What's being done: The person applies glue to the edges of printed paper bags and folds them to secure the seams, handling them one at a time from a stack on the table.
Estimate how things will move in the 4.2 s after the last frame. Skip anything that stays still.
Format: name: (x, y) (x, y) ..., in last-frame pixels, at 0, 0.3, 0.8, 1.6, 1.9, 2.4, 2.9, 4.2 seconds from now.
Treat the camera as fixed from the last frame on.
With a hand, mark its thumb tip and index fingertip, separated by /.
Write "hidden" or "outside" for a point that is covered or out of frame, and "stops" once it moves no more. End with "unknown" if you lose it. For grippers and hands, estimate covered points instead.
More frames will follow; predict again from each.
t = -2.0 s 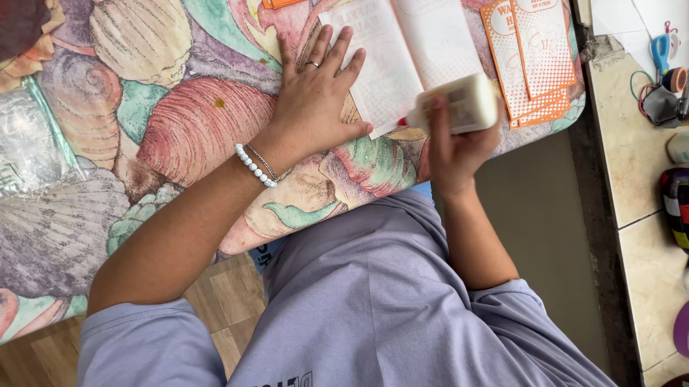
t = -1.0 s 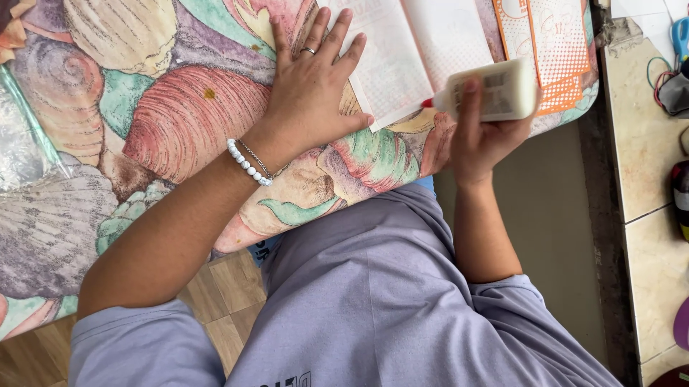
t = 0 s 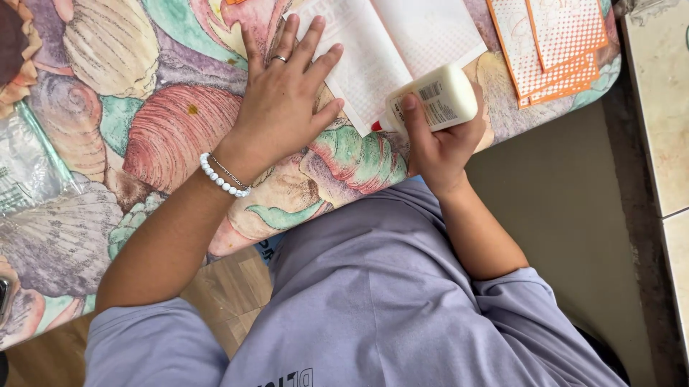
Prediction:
white glue bottle with red tip: (433, 102) (489, 77) (619, 117) (602, 108) (461, 127) (399, 130) (418, 120) (458, 100)
orange and white printed paper bag: (393, 45) (385, 43) (396, 56) (362, 34) (353, 49) (360, 51) stops
left hand: (342, 102)/(340, 48) (343, 98)/(339, 49) (345, 98)/(350, 59) (303, 42)/(315, 43) (327, 94)/(329, 78) (350, 140)/(336, 89) stops
right hand: (412, 99)/(442, 84) (476, 66)/(501, 70) (618, 104)/(611, 110) (601, 96)/(594, 105) (436, 119)/(451, 116) (387, 124)/(419, 113) (407, 115)/(442, 104) (445, 91)/(475, 91)

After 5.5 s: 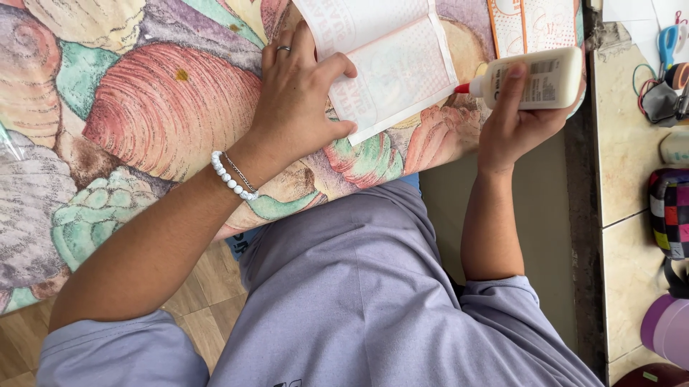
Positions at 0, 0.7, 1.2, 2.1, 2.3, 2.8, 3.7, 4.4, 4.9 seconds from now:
white glue bottle with red tip: (530, 81) (671, 140) (659, 155) (669, 138) stops
orange and white printed paper bag: (377, 45) (433, 78) (396, 76) (457, 119) (445, 126) (412, 134) (397, 160) (398, 118) (425, 144)
left hand: (351, 130)/(348, 76) (392, 125)/(381, 128) (394, 56)/(399, 11) (433, 109)/(424, 91) (428, 115)/(410, 107) (375, 114)/(371, 104) (386, 139)/(387, 135) (320, 119)/(326, 100) (415, 124)/(384, 17)
right hand: (522, 69)/(568, 64) (675, 143)/(677, 133) (644, 168)/(665, 153) (547, 159)/outside (502, 101)/(634, 28) (455, 109)/(599, 40) (415, 151)/(413, 139) (407, 151)/(483, 74) (460, 148)/(487, 71)

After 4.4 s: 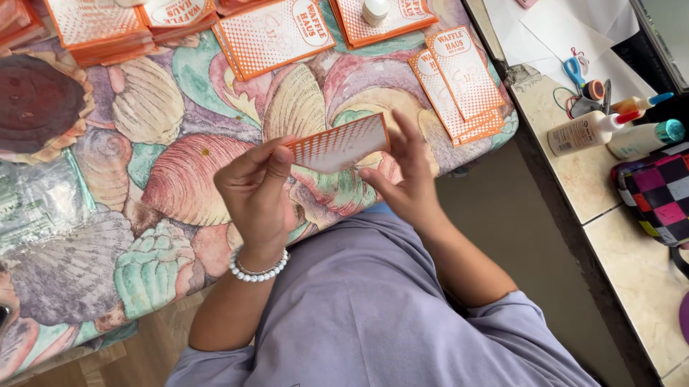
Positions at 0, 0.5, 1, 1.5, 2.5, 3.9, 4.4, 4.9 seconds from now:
orange and white printed paper bag: (339, 145) (361, 158) (375, 146) (381, 149) (363, 151) (359, 157) (399, 158) (460, 92)
thin stack of orange printed bags: (459, 84) (459, 84) (459, 84) (459, 84) (459, 84) (459, 84) (459, 84) (451, 71)
left hand: (282, 149)/(285, 138) (339, 141)/(310, 87) (328, 138)/(317, 128) (325, 149)/(324, 139) (313, 134)/(313, 125) (336, 191)/(327, 151) (375, 201)/(365, 171) (455, 99)/(438, 85)
right hand: (359, 171)/(395, 110) (398, 163)/(392, 107) (427, 131)/(469, 85) (433, 119)/(477, 79) (403, 113)/(402, 103) (416, 129)/(409, 112) (428, 166)/(457, 127) (464, 80)/(492, 55)

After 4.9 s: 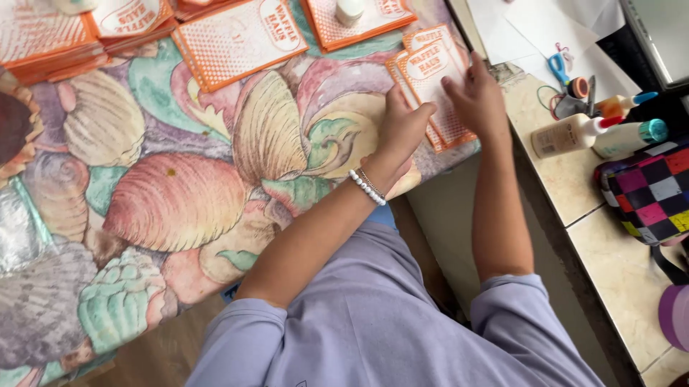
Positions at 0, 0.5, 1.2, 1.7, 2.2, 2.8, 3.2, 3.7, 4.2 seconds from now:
thin stack of orange printed bags: (428, 75) (443, 73) (446, 80) (446, 92) (441, 79) (443, 81) (441, 80) (435, 83) (473, 88)
left hand: (433, 105)/(415, 89) (418, 100)/(385, 73) (423, 103)/(412, 53) (422, 116)/(420, 83) (413, 97)/(409, 86) (394, 71)/(400, 79) (397, 74)/(404, 68) (397, 75)/(404, 76) (369, 59)/(375, 61)
right hand: (444, 82)/(472, 54) (452, 88)/(493, 46) (446, 98)/(458, 81) (433, 112)/(449, 87) (439, 101)/(459, 80) (456, 96)/(460, 99) (454, 94)/(458, 103) (455, 96)/(464, 89) (494, 101)/(504, 92)

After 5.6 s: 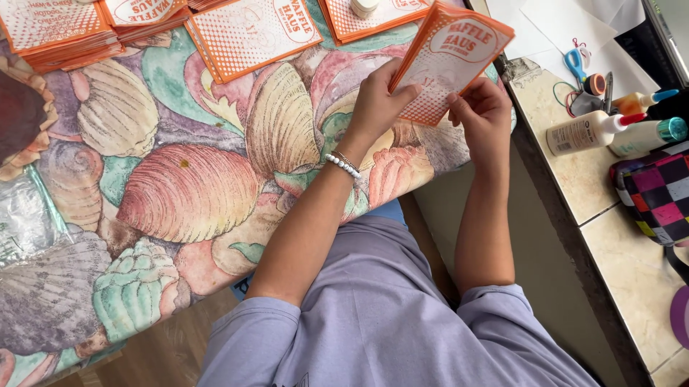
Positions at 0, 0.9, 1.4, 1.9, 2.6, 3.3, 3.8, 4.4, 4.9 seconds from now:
thin stack of orange printed bags: (450, 62) (436, 15) (434, 19) outside outside hidden hidden hidden hidden
thick stack of orange printed bags: (374, 15) (374, 15) (374, 15) (374, 15) (374, 15) outside (381, 2) stops
small white container: (364, 6) (364, 2) outside outside outside (332, 44) (319, 78) stops
left hand: (421, 84)/(419, 69) (362, 33)/outside (375, 11)/outside unknown
right hand: (449, 95)/(461, 101) (447, 38)/(454, 48) (445, 40)/(448, 44) (404, 12)/(406, 16) outside outside outside outside outside

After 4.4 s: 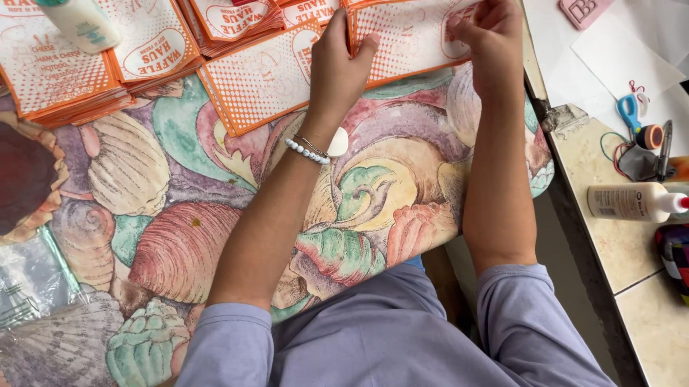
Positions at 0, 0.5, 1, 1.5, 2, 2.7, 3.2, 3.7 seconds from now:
thick stack of orange printed bags: (411, 38) (408, 39) (417, 30) (416, 34) (419, 37) (412, 41) (401, 47) (394, 49)
left hand: (372, 35)/(362, 25) (367, 58)/(345, 16) (370, 51)/outside (366, 50)/(367, 30) (375, 44)/(365, 6) (372, 47)/(372, 16) (377, 49)/(379, 22) (364, 53)/(339, 33)
right hand: (449, 23)/(476, 21) (434, 30)/(445, 9) (456, 29)/outside (457, 38)/outside (456, 42)/(468, 23) (456, 42)/(473, 33) (386, 36)/(403, 37) (406, 26)/(391, 15)

